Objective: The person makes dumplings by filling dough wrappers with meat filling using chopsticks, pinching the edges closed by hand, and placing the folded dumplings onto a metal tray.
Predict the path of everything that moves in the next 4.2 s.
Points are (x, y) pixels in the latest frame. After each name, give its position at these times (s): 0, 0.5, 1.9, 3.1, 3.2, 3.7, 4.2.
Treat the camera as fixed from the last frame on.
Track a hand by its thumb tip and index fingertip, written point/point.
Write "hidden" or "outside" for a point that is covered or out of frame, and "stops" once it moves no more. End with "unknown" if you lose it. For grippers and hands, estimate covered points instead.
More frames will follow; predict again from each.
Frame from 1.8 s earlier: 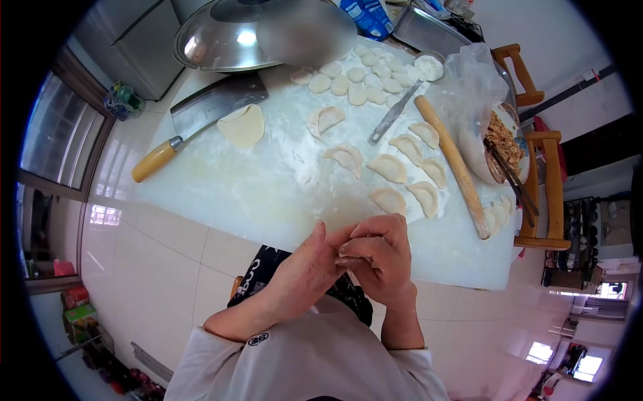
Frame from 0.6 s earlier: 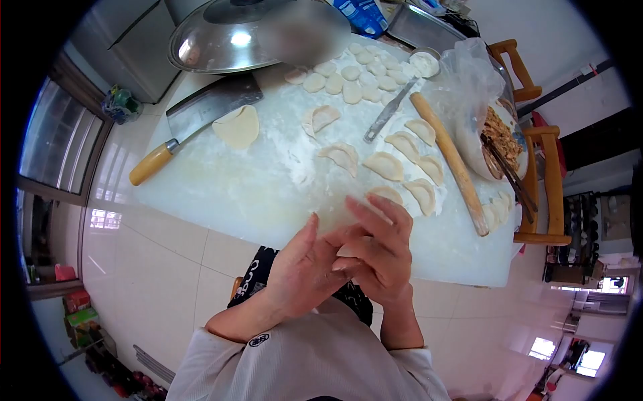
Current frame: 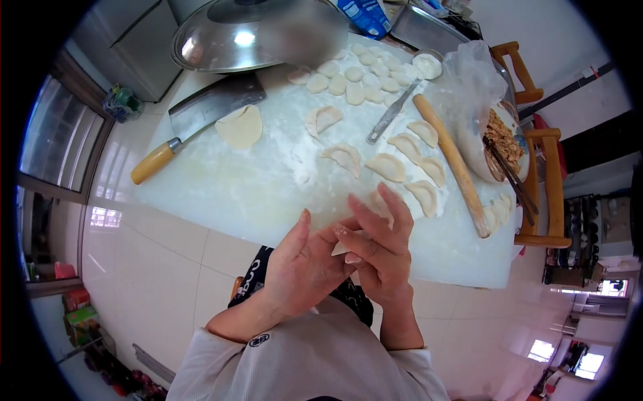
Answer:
left hand: (304, 208)/(375, 218) (300, 210)/(362, 213) (326, 225)/(368, 215) (319, 220)/(371, 219) (318, 216)/(372, 217) (315, 217)/(366, 219) (310, 211)/(359, 212)
right hand: (344, 252)/(341, 224) (339, 256)/(338, 224) (346, 258)/(353, 232) (343, 263)/(339, 261) (341, 263)/(339, 262) (334, 266)/(336, 263) (340, 255)/(339, 226)

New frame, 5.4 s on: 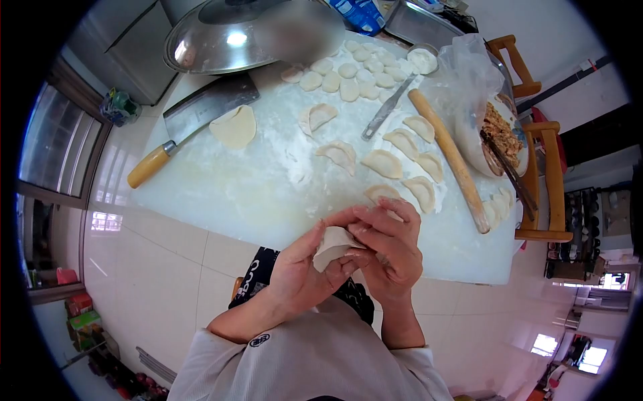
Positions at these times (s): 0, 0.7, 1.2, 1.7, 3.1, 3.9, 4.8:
folded dumpling: (337, 247) (336, 250) (340, 250) (335, 254) hidden (300, 169) (300, 169)
round dough wrapper: (234, 127) (234, 127) (234, 127) (234, 127) (233, 128) (205, 215) (410, 237)
pair of dark chopsticks: (508, 169) (508, 169) (508, 169) (508, 169) (508, 169) (508, 169) (528, 180)
left hand: (311, 219)/(359, 209) (324, 222)/(362, 215) (319, 222)/(359, 220) (299, 221)/(344, 213) (209, 215)/(222, 193) (182, 216)/(205, 185) (429, 200)/(444, 205)
right hand: (349, 246)/(353, 236) (344, 256)/(344, 240) (335, 263)/(342, 233) (335, 262)/(325, 237) (239, 122)/(251, 100) (192, 216)/(182, 184) (520, 168)/(526, 160)

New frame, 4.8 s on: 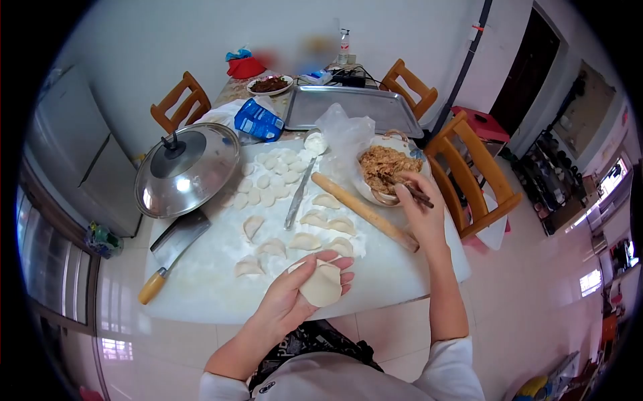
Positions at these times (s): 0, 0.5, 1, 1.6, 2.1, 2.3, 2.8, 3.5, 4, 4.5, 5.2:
round dough wrapper: (320, 283) (331, 256) (342, 254) (339, 250) (336, 247) (335, 247) (329, 242) (319, 234) (305, 227) (314, 232) (313, 234)
pair of dark chopsticks: (414, 192) (425, 155) (440, 159) (425, 159) (423, 160) (426, 159) (444, 159) (389, 228) (387, 240) (377, 242) (386, 240)
lump of meat filling: hidden hidden hidden hidden hidden hidden hidden (321, 227) (309, 222) (310, 231) (312, 234)
left hand: (310, 255)/(333, 253) (338, 238)/(351, 238) (346, 237)/(359, 238) (333, 227)/(353, 231) (328, 225)/(348, 226) (330, 226)/(347, 227) (319, 221)/(340, 221) (294, 214)/(328, 208) (284, 212)/(312, 202) (291, 213)/(319, 204) (295, 215)/(320, 207)
right hand: (398, 190)/(402, 180) (421, 133)/(420, 158) (452, 142)/(441, 151) (422, 145)/(415, 154) (428, 143)/(416, 155) (437, 141)/(423, 152) (469, 144)/(451, 151) (431, 211)/(412, 221) (441, 238)/(422, 240) (433, 234)/(414, 240) (447, 227)/(430, 234)

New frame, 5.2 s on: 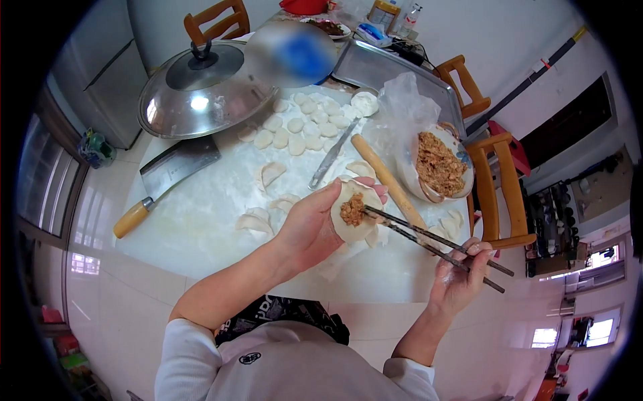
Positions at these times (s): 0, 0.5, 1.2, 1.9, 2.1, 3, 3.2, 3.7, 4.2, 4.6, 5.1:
round dough wrapper: (355, 211) (354, 213) (351, 211) (357, 213) (354, 209) (311, 259) (307, 270) (308, 274) (312, 279) (311, 268) (299, 251)
pair of dark chopsticks: (436, 246) (432, 245) (429, 244) (463, 195) stops
lump of meat filling: (353, 210) (354, 212) (352, 211) (357, 212) (354, 208) (307, 265) (306, 271) (306, 275) (309, 282) hidden hidden
left hand: (340, 180)/(372, 181) (339, 182)/(371, 184) (337, 178)/(366, 184) (344, 179)/(374, 183) (340, 175)/(372, 174) (296, 270)/(335, 230) (315, 308)/(338, 245) (327, 297)/(341, 251) (332, 297)/(344, 247) (326, 285)/(333, 241) (296, 261)/(307, 231)
right hand: (492, 253)/(473, 253) (485, 252)/(466, 253) (482, 252)/(463, 252) (457, 186)/(460, 187) (455, 239)/(480, 235) (323, 281)/(320, 282) (325, 275)/(321, 277) (324, 274)/(323, 272) (325, 278)/(327, 268) (324, 273)/(330, 266) (334, 263)/(342, 253)

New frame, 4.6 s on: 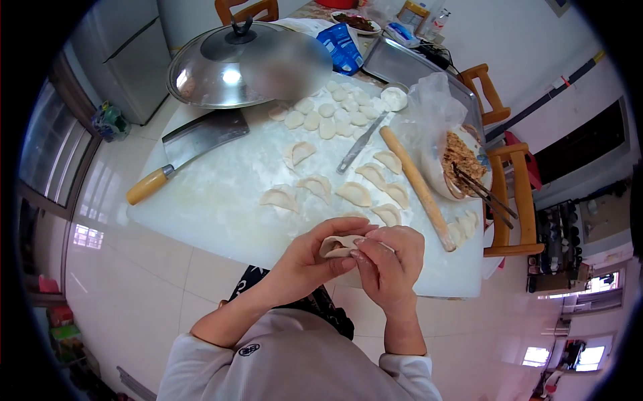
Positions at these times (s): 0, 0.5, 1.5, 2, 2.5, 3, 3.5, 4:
round dough wrapper: (341, 247) (332, 227) (347, 236) (345, 237) (342, 242) (350, 245) stops
left hand: (354, 265)/(364, 221) (329, 236)/(341, 208) (341, 241)/(351, 218) (341, 243)/(350, 221) (343, 247)/(352, 224) (345, 248)/(360, 229) (349, 249)/(364, 232) (342, 237)/(368, 224)
right hand: (353, 253)/(361, 244) (361, 245)/(371, 235) (356, 247)/(373, 238) (352, 248)/(371, 234) (352, 251)/(364, 247) (354, 252)/(367, 242) (353, 254)/(367, 251) (358, 250)/(369, 246)

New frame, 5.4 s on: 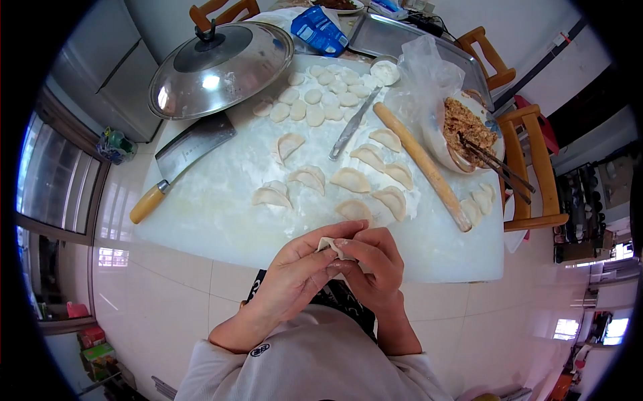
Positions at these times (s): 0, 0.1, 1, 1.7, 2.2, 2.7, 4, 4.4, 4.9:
round dough wrapper: (331, 248) (331, 248) (340, 258) (351, 248) (343, 256) (349, 252) (336, 258) stops
left hand: (335, 248)/(358, 226) (335, 250)/(357, 226) (327, 245)/(356, 230) (336, 247)/(363, 224) (332, 253)/(359, 227) (324, 237)/(365, 230) (308, 229)/(347, 220) (309, 229)/(354, 224) (305, 230)/(356, 230)
right hand: (333, 258)/(340, 242) (334, 259)/(339, 243) (330, 263)/(339, 244) (352, 250)/(362, 245) (334, 257)/(340, 243) (350, 251)/(355, 250) (335, 260)/(336, 253) (334, 255)/(334, 249) (330, 255)/(329, 240)

